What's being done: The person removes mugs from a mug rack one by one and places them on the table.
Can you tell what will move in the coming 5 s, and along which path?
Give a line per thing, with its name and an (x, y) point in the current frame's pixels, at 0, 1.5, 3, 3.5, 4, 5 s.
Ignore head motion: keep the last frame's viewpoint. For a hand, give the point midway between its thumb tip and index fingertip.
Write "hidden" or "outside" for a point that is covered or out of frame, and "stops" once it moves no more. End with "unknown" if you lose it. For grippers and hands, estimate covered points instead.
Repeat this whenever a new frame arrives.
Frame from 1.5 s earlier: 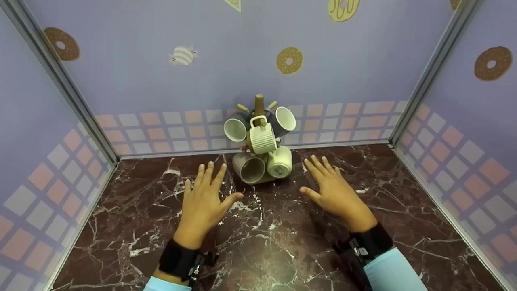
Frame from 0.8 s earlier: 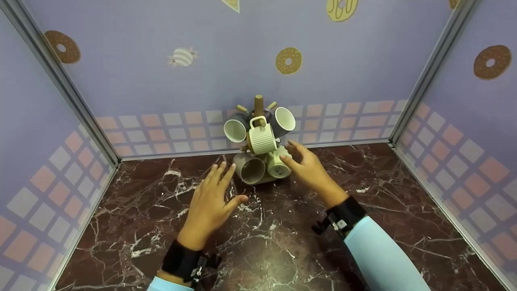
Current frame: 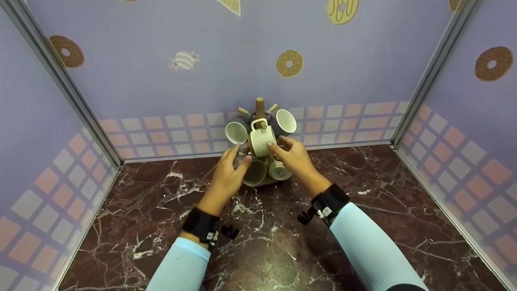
cream ribbed mug: (263, 141) (266, 144) (273, 166) (275, 177) stops
left hand: (242, 147) (258, 152) (250, 166) (262, 168) (265, 169) (272, 184)
right hand: (271, 137) (273, 140) (279, 160) (278, 168) (280, 170) (288, 167)

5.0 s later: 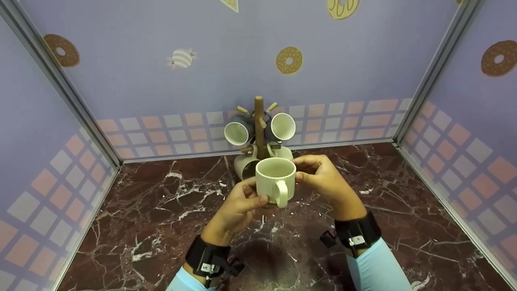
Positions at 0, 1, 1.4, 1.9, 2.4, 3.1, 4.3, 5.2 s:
cream ribbed mug: (275, 179) (261, 169) (261, 170) (262, 167) (278, 159) (318, 141) (356, 151) (370, 165)
left hand: (271, 184) (258, 171) (258, 171) (258, 170) (260, 168) (285, 182) (301, 200) (309, 209)
right hand: (287, 168) (282, 174) (278, 179) (280, 173) (297, 161) (330, 145) (361, 154) (374, 166)

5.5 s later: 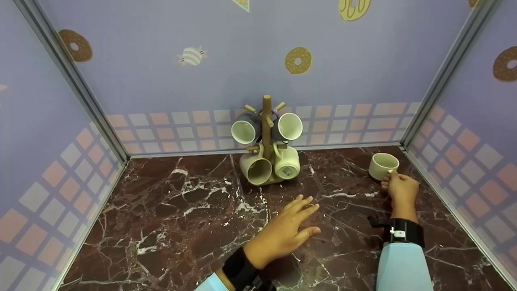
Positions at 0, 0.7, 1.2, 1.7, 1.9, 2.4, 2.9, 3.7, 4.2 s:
left hand: (316, 213) (320, 220) (320, 221) (315, 216) (309, 208) (286, 184) (262, 167) (247, 156) (241, 152)
right hand: (387, 170) (391, 171) (395, 168) (400, 166) (401, 161) (387, 147) (376, 137) (324, 125) (286, 112)

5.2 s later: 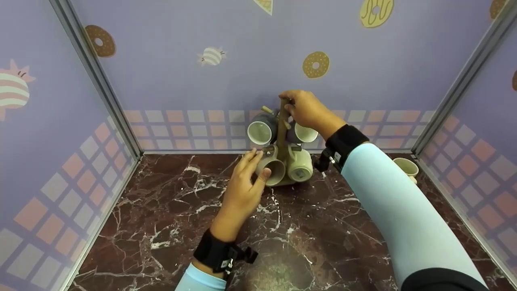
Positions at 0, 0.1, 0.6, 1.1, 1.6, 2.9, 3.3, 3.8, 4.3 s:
purple mug with white interior: (305, 133) (305, 133) (304, 133) (303, 136) (295, 141) (284, 144) (285, 144) (282, 143) (276, 143)
wooden mug tree rack: (282, 140) (282, 139) (282, 139) (281, 138) (279, 136) (279, 127) stops
left hand: (264, 155) (264, 155) (267, 158) (270, 159) stops

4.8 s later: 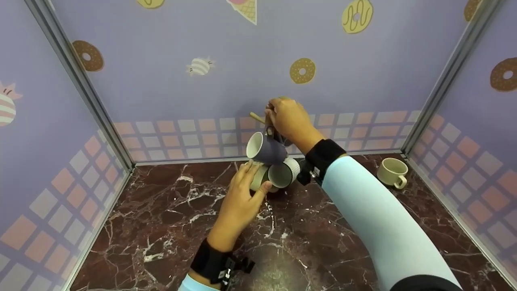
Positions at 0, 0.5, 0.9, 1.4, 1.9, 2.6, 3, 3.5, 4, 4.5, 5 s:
purple mug with white interior: (266, 149) (267, 148) (267, 148) (266, 148) (266, 148) (264, 147) (262, 146) (259, 155) (258, 163) (256, 165) (255, 168)
wooden mug tree rack: (269, 132) (290, 139) stops
left hand: (262, 168) (244, 160) (239, 149) (247, 147) (251, 146) (250, 144) (246, 144) (245, 152) (254, 159) stops
right hand: (264, 108) (285, 114) (286, 129) (277, 145) (275, 150) (274, 149) (273, 150) (272, 159) (271, 167) (269, 173) (280, 172)

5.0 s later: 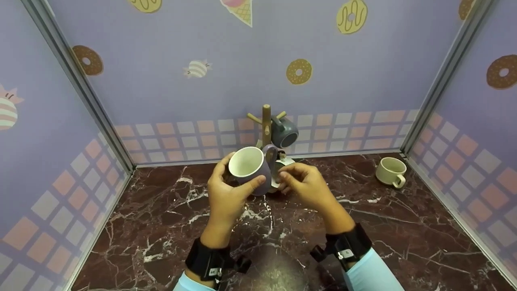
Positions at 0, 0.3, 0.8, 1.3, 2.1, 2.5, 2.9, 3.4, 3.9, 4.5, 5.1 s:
purple mug with white interior: (251, 168) (258, 172) (267, 181) (270, 186) (285, 178) (310, 162) (332, 156) (353, 160) (363, 168) (365, 169) (367, 170)
left hand: (248, 162) (256, 167) (264, 176) (268, 183) (274, 175) (281, 178) (300, 195) (309, 208) (312, 212) stops
right hand: (277, 171) (292, 159) (292, 165) (292, 181) (306, 171) (330, 158) (350, 155) (364, 160) (370, 168) (371, 171) (373, 173)

